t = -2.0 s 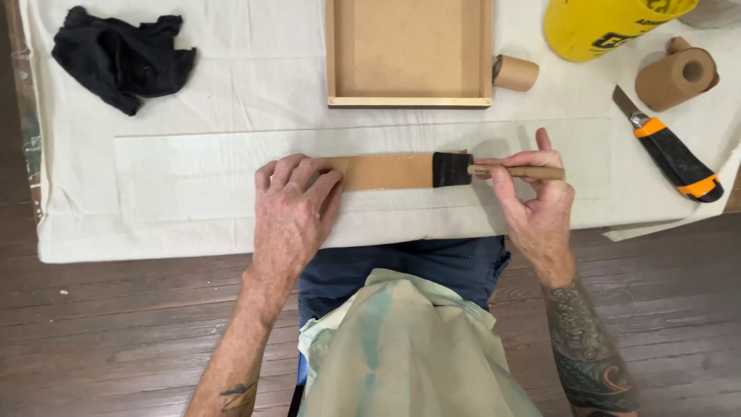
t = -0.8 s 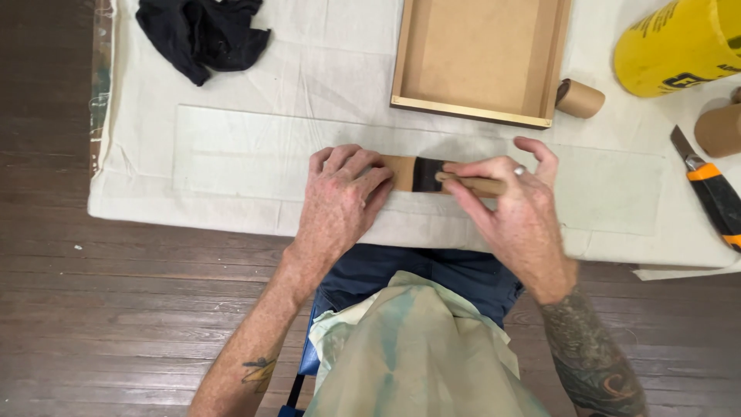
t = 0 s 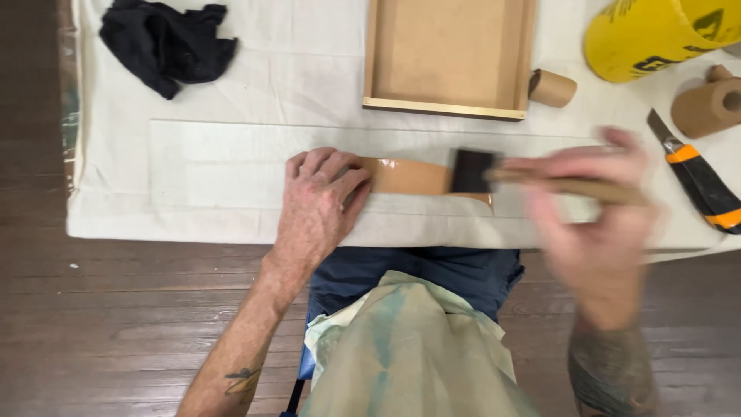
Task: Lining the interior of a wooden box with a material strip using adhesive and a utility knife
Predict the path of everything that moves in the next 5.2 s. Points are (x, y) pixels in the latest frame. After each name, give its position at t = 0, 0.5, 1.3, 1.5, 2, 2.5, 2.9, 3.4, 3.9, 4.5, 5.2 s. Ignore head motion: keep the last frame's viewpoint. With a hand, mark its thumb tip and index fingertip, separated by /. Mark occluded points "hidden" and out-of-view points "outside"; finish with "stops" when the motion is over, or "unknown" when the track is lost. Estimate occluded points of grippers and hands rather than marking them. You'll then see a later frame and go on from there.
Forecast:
brown paper tape strip: (419, 177) (422, 176) (434, 168) (430, 168) (425, 169) (372, 182) (493, 158) (371, 182) (395, 167) (489, 159) (388, 174)
foam brush with wooden handle: (535, 180) (520, 170) (635, 161) (631, 160) (536, 154) (362, 166) (311, 165) (360, 165) (404, 134) (302, 171) (321, 150)
left hand: (369, 180)/(367, 178) (365, 187)/(366, 173) (379, 180)/(374, 162) (380, 194)/(365, 167) (472, 243)/(456, 197) (484, 229)/(449, 197) (488, 231)/(446, 212) (487, 229)/(453, 185) (487, 229)/(449, 177) (484, 229)/(446, 215) (478, 228)/(448, 177)
right hand: (526, 182)/(541, 169) (504, 178)/(516, 164) (634, 146)/(622, 144) (625, 147)/(631, 141) (511, 151)/(515, 139) (352, 177)/(360, 157) (300, 183)/(312, 162) (356, 182)/(362, 156) (391, 146)/(400, 134) (290, 185)/(301, 166) (314, 152)/(314, 145)

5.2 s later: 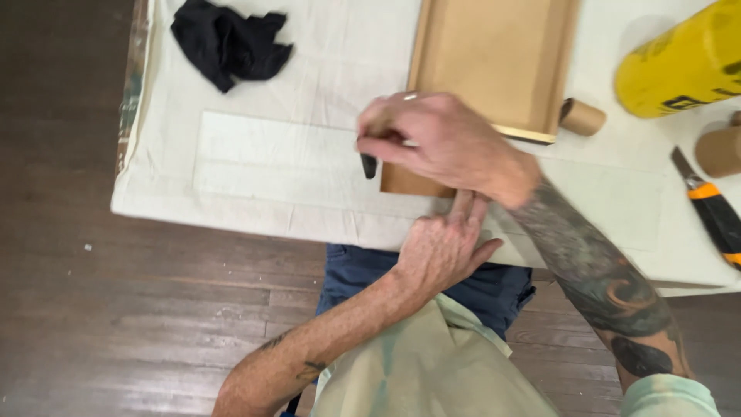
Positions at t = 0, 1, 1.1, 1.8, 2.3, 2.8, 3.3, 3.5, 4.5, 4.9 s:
brown paper tape strip: (419, 183) (502, 191) (503, 190) (523, 179) (480, 156) (490, 141) (502, 107) (498, 109) (485, 114) (486, 115)
foam brush with wooden handle: (369, 151) outside outside outside outside outside outside outside hidden hidden
small brown tape roll: (582, 117) (594, 117) (587, 119) (676, 134) stops
left hand: (502, 242)/(478, 191) (477, 202)/(502, 172) (478, 205)/(504, 172) (482, 190)/(494, 152) (459, 173)/(439, 112) (428, 177)/(424, 122) (426, 109)/(430, 61) (424, 111)/(432, 52) (430, 106)/(438, 61) (428, 105)/(437, 61)
right hand: (364, 151)/(363, 145) (590, 141)/(596, 90) (584, 145)/(591, 96) (559, 195)/(579, 178) (532, 153)/(548, 161) (577, 120)/(600, 130) (576, 129)/(582, 120) (566, 127)/(581, 121) (549, 129)/(564, 132) (552, 131)/(562, 128)

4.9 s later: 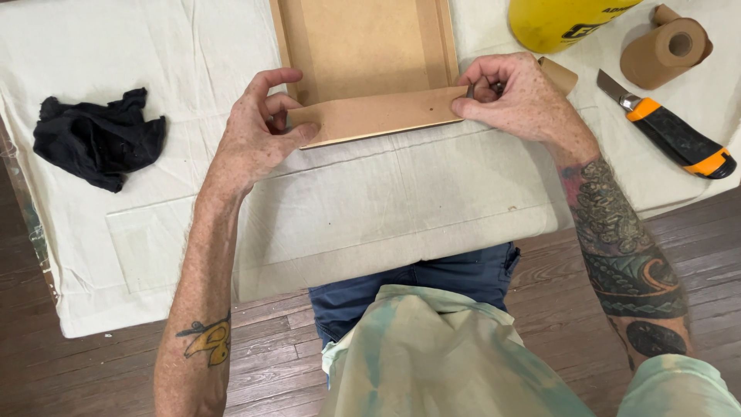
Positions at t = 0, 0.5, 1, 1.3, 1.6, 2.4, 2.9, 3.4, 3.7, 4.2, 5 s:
right hand: (454, 105)/(462, 99) (456, 109)/(459, 87) (459, 114)/(477, 77) (460, 119)/(476, 78) (460, 119)/(475, 79) (462, 113)/(484, 75) (456, 115)/(480, 81) stops

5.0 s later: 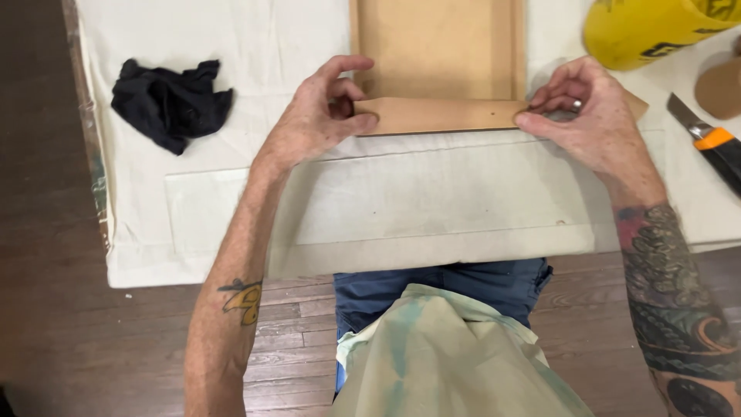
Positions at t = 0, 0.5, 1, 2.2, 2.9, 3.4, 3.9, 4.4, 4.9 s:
left hand: (373, 121)/(374, 70) (377, 122)/(376, 72) (374, 124)/(373, 75) (370, 125)/(346, 88) (363, 125)/(354, 134) (361, 125)/(355, 134) (411, 168)/(416, 134) (410, 169)/(408, 131) (370, 162)/(357, 129)
right hand: (520, 121)/(549, 91) (521, 121)/(551, 93) (520, 125)/(546, 95) (524, 126)/(554, 95) (526, 124)/(556, 94) (524, 125)/(555, 94) (446, 176)/(439, 160) (421, 169)/(409, 142) (513, 178)/(522, 145)

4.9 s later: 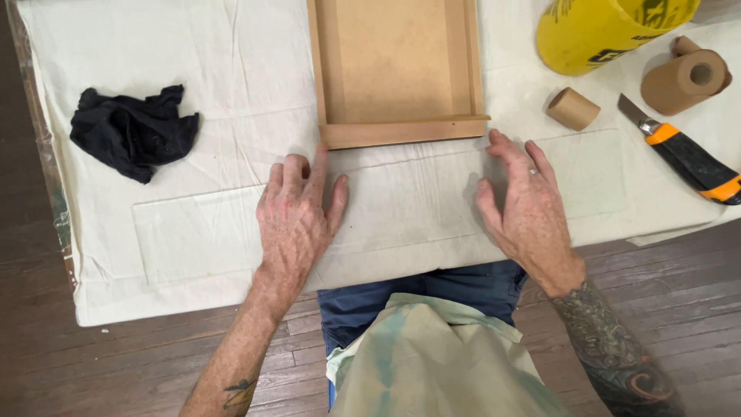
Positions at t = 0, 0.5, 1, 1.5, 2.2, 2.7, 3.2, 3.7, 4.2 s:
left hand: (342, 177)/(327, 145) (346, 167)/(323, 132) (290, 81)/(276, 51) (328, 56)/(304, 20) (316, 52)/(303, 22) (326, 58)/(294, 26) (329, 64)/(294, 32) (342, 187)/(333, 138) (329, 179)/(323, 132)
right hand: (482, 183)/(487, 150) (468, 172)/(471, 136) (503, 59)/(500, 30) (484, 21)/outside (486, 19)/outside (483, 28)/outside (482, 33)/(492, 3) (338, 187)/(325, 141) (424, 192)/(421, 135)

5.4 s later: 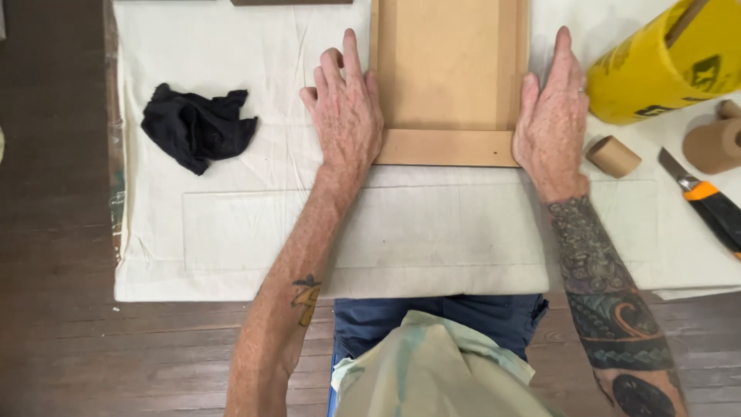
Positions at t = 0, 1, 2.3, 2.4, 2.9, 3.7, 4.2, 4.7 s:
shallow wooden box: (449, 79) (449, 79) (457, 72) (463, 70) (457, 71) stops
black and orange utility knife: (709, 204) (709, 204) (664, 262) (634, 271) (484, 229) (435, 209) (431, 206) (430, 200)
left hand: (369, 78)/(348, 34) outside/(469, 286) (398, 175)/(385, 179) (407, 174)/(391, 178) (404, 169)/(399, 145) (409, 167)/(404, 139) (407, 166)/(404, 140) (400, 166)/(405, 139)
right hand: (533, 77)/(569, 31) outside/(499, 325) (696, 284)/(681, 236) (643, 280)/(645, 222) (454, 216)/(472, 189) (410, 210)/(413, 183) (405, 208)/(408, 178) (402, 201)/(406, 170)

